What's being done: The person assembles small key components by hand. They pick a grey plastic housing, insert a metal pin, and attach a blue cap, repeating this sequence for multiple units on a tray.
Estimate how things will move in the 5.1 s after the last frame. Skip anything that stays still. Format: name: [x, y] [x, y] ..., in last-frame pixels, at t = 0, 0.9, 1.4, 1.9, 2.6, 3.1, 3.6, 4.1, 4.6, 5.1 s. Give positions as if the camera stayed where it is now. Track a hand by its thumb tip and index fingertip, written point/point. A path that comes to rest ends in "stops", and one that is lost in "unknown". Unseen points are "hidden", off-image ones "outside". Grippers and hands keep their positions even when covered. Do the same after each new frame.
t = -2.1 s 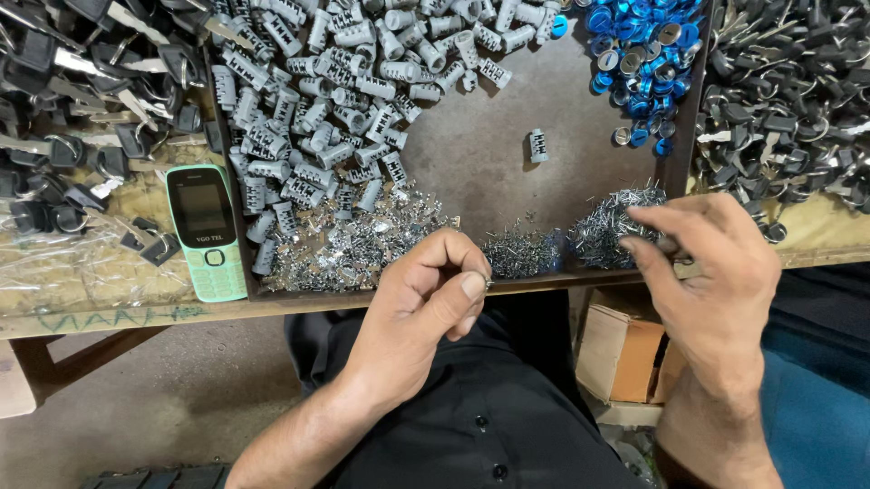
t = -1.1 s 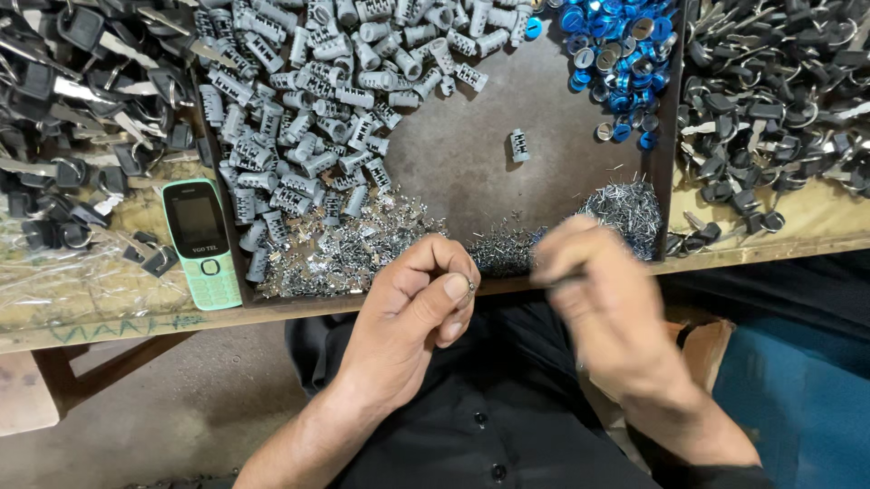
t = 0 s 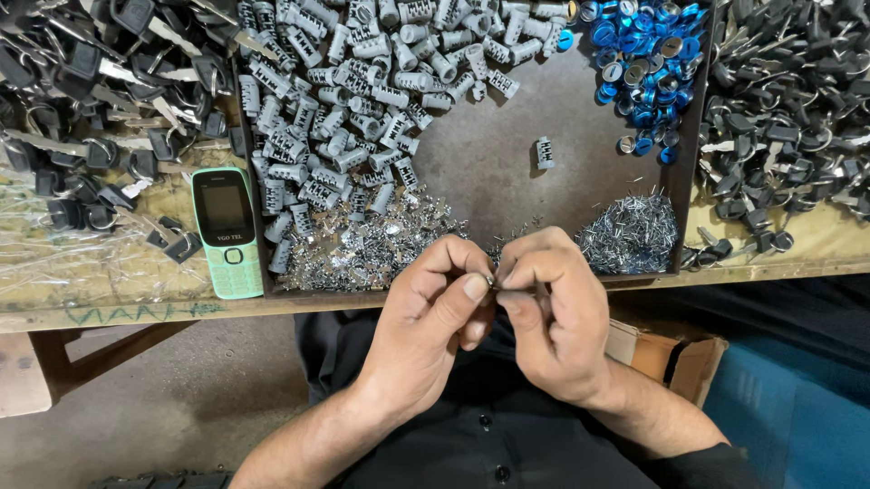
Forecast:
grey slotted lock housing: [544, 153] [544, 153] [544, 153] [544, 153] [544, 153] [545, 186] [540, 243] [536, 260] [537, 268] [529, 254]
tiny metal shutter plate: [489, 281] [504, 296] [506, 303] [499, 292] [471, 249] [482, 258] [514, 259] hidden hidden hidden
thin metal pin: [496, 287] [508, 300] [505, 298] [502, 295] hidden hidden hidden hidden hidden hidden
left hand: [478, 278]/[479, 283] [492, 294]/[498, 296] [500, 304]/[496, 303] [494, 286]/[491, 293] [463, 246]/[463, 253] [477, 257]/[471, 263] [505, 260]/[497, 265] [511, 266]/[496, 271] [515, 282]/[491, 277] [505, 262]/[510, 253]
right hand: [505, 282]/[517, 277] [505, 299]/[528, 290] [509, 307]/[528, 288] [505, 294]/[523, 281] [582, 171]/[600, 154] [545, 220]/[534, 165] [545, 250]/[543, 223] [535, 265]/[529, 240] [533, 266]/[531, 247] [533, 260]/[539, 235]

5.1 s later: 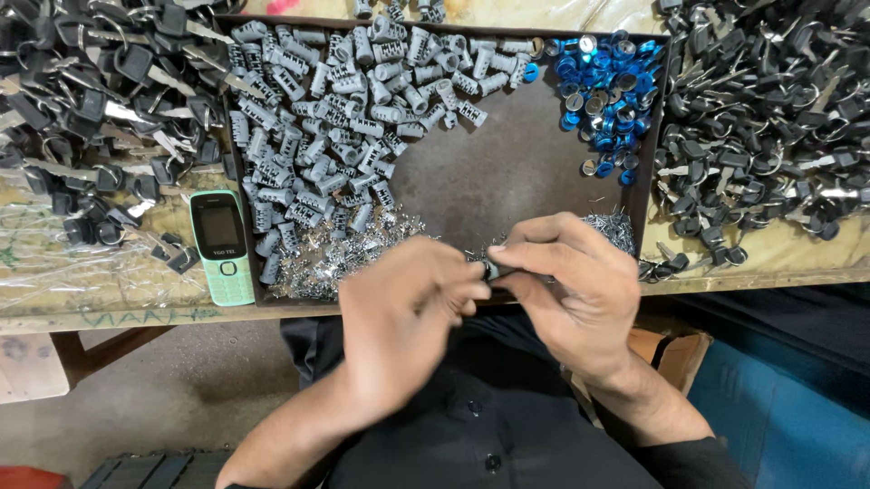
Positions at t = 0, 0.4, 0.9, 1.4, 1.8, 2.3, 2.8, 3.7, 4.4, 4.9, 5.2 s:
grey slotted lock housing: [489, 270] [486, 270] [481, 270] [488, 279] [485, 281] [484, 287] hidden hidden [461, 285] [451, 281] [445, 279]
blue round cap: hidden hidden [520, 248] [500, 272] [502, 267] [501, 275] [491, 283] [463, 272] [469, 290] stops
pair of black-headed keys on a ring: hidden hidden hidden hidden hidden hidden hidden [714, 199] [505, 295] [507, 304] [502, 285]
left hand: [472, 273]/[476, 267] [463, 282]/[458, 278] [485, 281]/[475, 274] [493, 288]/[482, 278] [486, 293]/[474, 289] [493, 300]/[478, 291] [498, 292]/[480, 285] [463, 280]/[466, 263] [477, 293]/[473, 271] [469, 315]/[479, 292] [467, 296]/[471, 273]
right hand: [500, 271]/[503, 250] [486, 286]/[497, 254] [531, 256]/[520, 227] [509, 283]/[504, 258] [510, 289]/[501, 250] [508, 291]/[511, 257] [501, 287]/[495, 264] [690, 175]/[693, 162] [512, 306]/[502, 283] [493, 316]/[520, 287] [492, 291]/[481, 239]

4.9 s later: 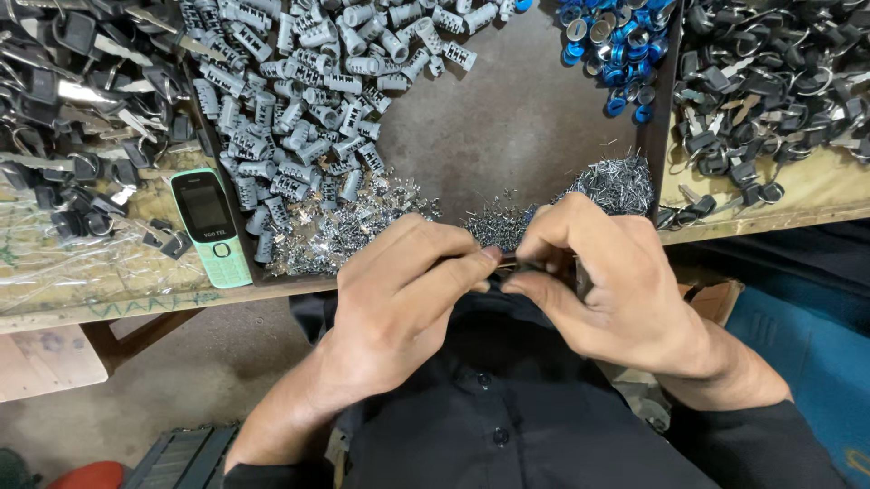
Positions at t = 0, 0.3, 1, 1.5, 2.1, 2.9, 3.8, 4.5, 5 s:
grey slotted lock housing: [454, 247] [446, 245] [432, 242] [463, 266] [453, 256] [437, 241] [482, 139] [455, 131] [455, 131]
blue round cap: [479, 253] [480, 253] [450, 241] [477, 266] [479, 264] [455, 247] [497, 136] [470, 123] [470, 123]
pair of black-headed keys on a ring: [517, 266] [509, 246] [521, 239] [545, 227] [537, 218] [493, 238] [529, 130] [507, 112] [507, 112]
left hand: [476, 280]/[483, 256] [473, 260]/[474, 236] [452, 242]/[444, 221] [451, 250]/[484, 250] [466, 248]/[486, 250] [462, 251]/[461, 229] [423, 231]/[382, 172] [389, 227]/[377, 219] [426, 232]/[409, 219]
right hand: [503, 279]/[529, 247] [499, 254]/[484, 198] [530, 223]/[485, 215] [465, 277]/[491, 241] [467, 274]/[484, 226] [505, 247]/[480, 204] [523, 139]/[514, 111] [442, 196]/[443, 183] [451, 207]/[444, 195]

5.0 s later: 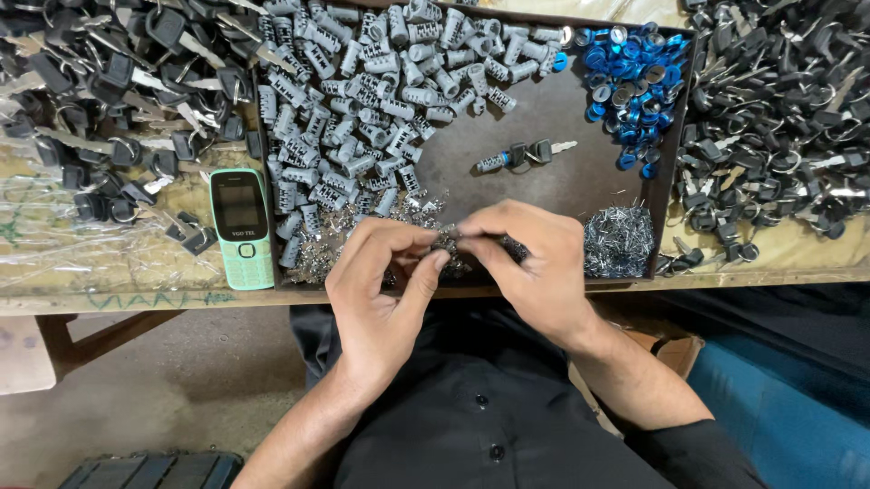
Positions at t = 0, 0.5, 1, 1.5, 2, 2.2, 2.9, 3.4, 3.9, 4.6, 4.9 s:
tiny metal shutter plate: hidden hidden hidden [464, 287] [483, 275] [470, 271] [498, 276] [505, 273] [502, 276] [473, 273] [478, 276]
thin metal pin: hidden hidden hidden hidden hidden hidden hidden hidden hidden [617, 246] [637, 239]
left hand: [442, 255]/[427, 241] [462, 308]/[464, 299] [488, 314]/[484, 309] [459, 285]/[452, 292] [474, 271]/[474, 276] [462, 268]/[465, 276] [491, 270]/[487, 276] [497, 274]/[495, 276] [496, 279]/[489, 280] [469, 274]/[465, 274] [475, 276]/[469, 281]
right hand: [466, 235]/[462, 222] [479, 306]/[482, 301] [488, 314]/[512, 284] [536, 216]/[533, 208] [535, 213]/[537, 199] [533, 214]/[538, 204] [512, 274]/[515, 262] [518, 268]/[523, 259] [513, 276]/[512, 262] [624, 255]/[628, 240] [644, 226]/[645, 239]

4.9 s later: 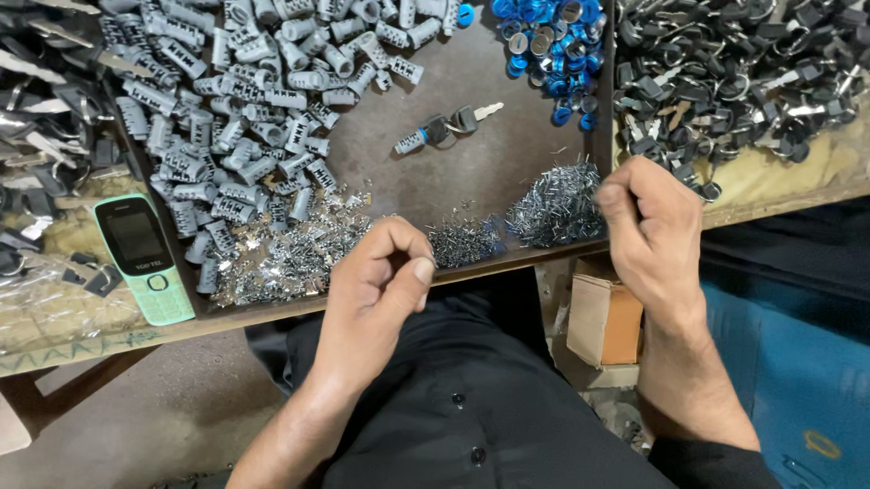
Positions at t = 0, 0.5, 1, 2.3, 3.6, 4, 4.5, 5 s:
grey slotted lock housing: hidden hidden hidden [370, 167] [428, 272] [434, 260] stops
tiny metal shutter plate: [434, 264] [451, 262] [453, 266] hidden hidden hidden hidden hidden
thin metal pin: [598, 194] [455, 267] [456, 271] hidden hidden hidden hidden hidden
left hand: [429, 264]/[425, 270] [437, 259]/[441, 264] [442, 261]/[443, 265] [385, 254]/[387, 259] [428, 277]/[401, 280] [421, 269]/[417, 270] [390, 268]/[387, 267] [399, 264]/[397, 260]
right hand: [604, 180]/[607, 193] [457, 269]/[471, 255] [458, 272]/[471, 258] [386, 188]/[381, 146] [433, 257]/[428, 245] [446, 256]/[441, 238] [502, 133]/[499, 128] [555, 117]/[555, 112]

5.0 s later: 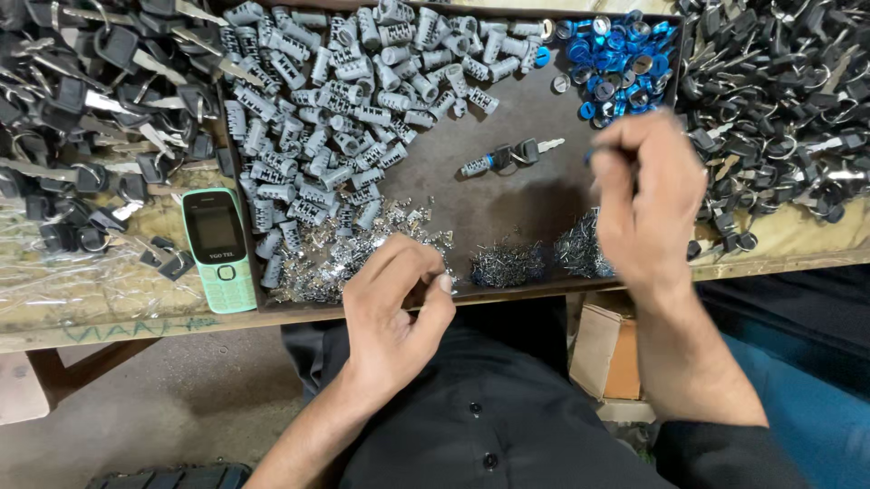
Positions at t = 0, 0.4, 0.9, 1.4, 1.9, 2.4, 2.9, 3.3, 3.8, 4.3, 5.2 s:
grey slotted lock housing: [472, 281] [471, 282] [477, 284] [454, 275] [433, 268] [439, 276] hidden hidden hidden hidden hidden
blue round cap: [593, 158] [489, 275] [492, 272] [469, 269] [447, 266] [454, 278] hidden hidden hidden hidden hidden
pair of black-headed keys on a ring: [523, 152] [523, 152] [523, 152] [523, 152] [521, 169] [502, 303] [512, 295] hidden hidden hidden hidden
left hand: [439, 279]/[439, 275] [475, 294]/[468, 284] [481, 296]/[470, 288] [484, 293]/[487, 267] [440, 271]/[451, 256] [458, 287]/[457, 259] [469, 320]/[478, 286] [392, 283]/[356, 230] [456, 445]/[522, 333] [494, 470]/[551, 326] [530, 414]/[545, 287]
right hand: [602, 156]/[603, 151] [501, 282]/[496, 253] [503, 286]/[495, 256] [460, 304]/[474, 263] [530, 187]/[536, 149] [505, 294]/[495, 275] [490, 294]/[504, 242] [667, 142]/[747, 71] [585, 351]/[457, 339] [557, 368]/[487, 375] [541, 413]/[430, 295]

